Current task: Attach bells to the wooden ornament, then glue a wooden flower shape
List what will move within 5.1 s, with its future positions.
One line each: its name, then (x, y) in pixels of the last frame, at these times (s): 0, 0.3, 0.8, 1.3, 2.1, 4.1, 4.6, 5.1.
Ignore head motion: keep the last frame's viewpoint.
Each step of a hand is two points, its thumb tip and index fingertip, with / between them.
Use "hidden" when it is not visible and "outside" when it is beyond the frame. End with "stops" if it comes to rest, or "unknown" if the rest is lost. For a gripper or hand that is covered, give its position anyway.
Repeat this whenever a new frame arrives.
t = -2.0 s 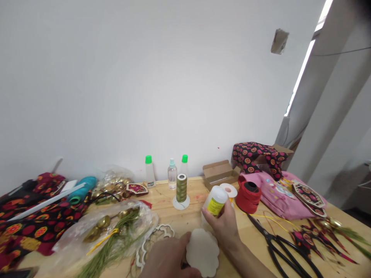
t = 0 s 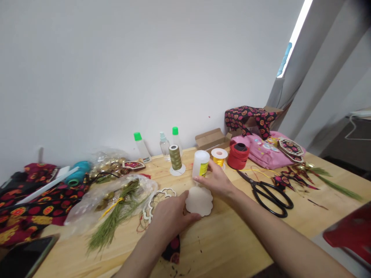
left hand: (197, 213)/(190, 195) (197, 214)/(190, 194) (199, 214)/(189, 193) (200, 213)/(189, 192) (199, 214)/(189, 193) (190, 214)/(187, 182) (194, 212)/(187, 181) (195, 213)/(186, 180)
right hand: (196, 177)/(197, 165) (195, 177)/(197, 164) (194, 180)/(195, 167) (194, 180)/(197, 168) (194, 183)/(195, 172) (195, 174)/(202, 166) (198, 169)/(201, 161) (195, 174)/(197, 164)

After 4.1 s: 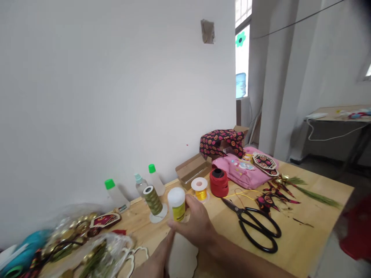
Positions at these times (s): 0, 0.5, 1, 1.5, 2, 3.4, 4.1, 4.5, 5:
white glue bottle with yellow label: (177, 205) (184, 202) (180, 207) (179, 206) (177, 211) (180, 206) (179, 210) (180, 209) (181, 206)
right hand: (174, 221)/(181, 208) (176, 214)/(180, 202) (173, 222)/(176, 208) (174, 222)/(176, 210) (172, 225)/(175, 211) (174, 220)/(179, 211) (174, 224)/(178, 213) (174, 224)/(179, 211) (174, 220)/(179, 210)

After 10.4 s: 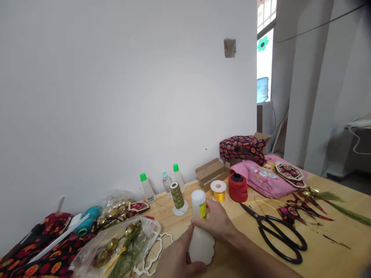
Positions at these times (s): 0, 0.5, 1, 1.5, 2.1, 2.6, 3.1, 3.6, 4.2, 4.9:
white glue bottle with yellow label: (199, 205) (197, 208) (199, 208) (202, 210) (206, 205) (203, 207) (203, 206) (203, 209) (203, 208) (211, 198)
solid wooden flower shape: (201, 246) (199, 240) (200, 251) (200, 251) (201, 252) (201, 251) (201, 251) (203, 253) (202, 253) (200, 247)
left hand: (198, 267)/(192, 223) (196, 258)/(195, 221) (199, 277)/(195, 229) outside/(196, 232) (200, 274)/(193, 229) (200, 272)/(193, 229) (202, 274)/(195, 229) (205, 276)/(198, 230) (205, 276)/(198, 231) (203, 266)/(192, 227)
right hand: (195, 219)/(199, 211) (194, 221)/(197, 214) (192, 222)/(197, 217) (196, 219)/(202, 214) (199, 210)/(205, 207) (197, 214)/(204, 209) (198, 216)/(203, 211) (197, 219)/(204, 214) (197, 219)/(204, 215) (204, 199)/(207, 202)

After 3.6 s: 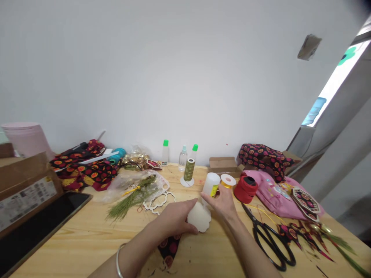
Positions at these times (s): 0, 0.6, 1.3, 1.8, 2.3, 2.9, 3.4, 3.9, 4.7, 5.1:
white glue bottle with yellow label: (210, 188) (211, 187) (222, 183) (213, 188) (211, 185) (217, 186) (217, 185) (214, 187) stops
left hand: (196, 232)/(200, 201) (197, 232)/(200, 201) (196, 226)/(195, 197) (197, 225)/(194, 209) (197, 227)/(196, 206) (195, 228)/(195, 203) stops
right hand: (203, 192)/(209, 192) (204, 193)/(209, 193) (215, 181)/(215, 184) (206, 193)/(207, 191) (202, 192)/(205, 188) (206, 190)/(209, 190) (205, 191)/(208, 191) (204, 190)/(206, 190) (204, 192)/(206, 192) (204, 191)/(207, 188)

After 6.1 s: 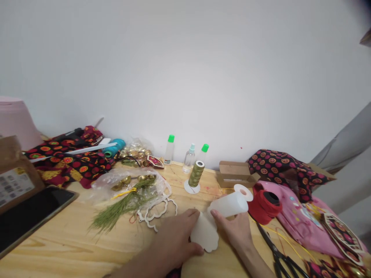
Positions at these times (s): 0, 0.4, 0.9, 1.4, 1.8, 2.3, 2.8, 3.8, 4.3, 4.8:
right hand: (214, 208)/(217, 205) (218, 205)/(220, 203) (216, 205)/(217, 207) (217, 205)/(217, 204) (217, 204)/(218, 204) (218, 206)/(218, 205) (218, 205)/(220, 205) (220, 203)/(221, 204) (220, 203)/(224, 206) (221, 203)/(225, 206)

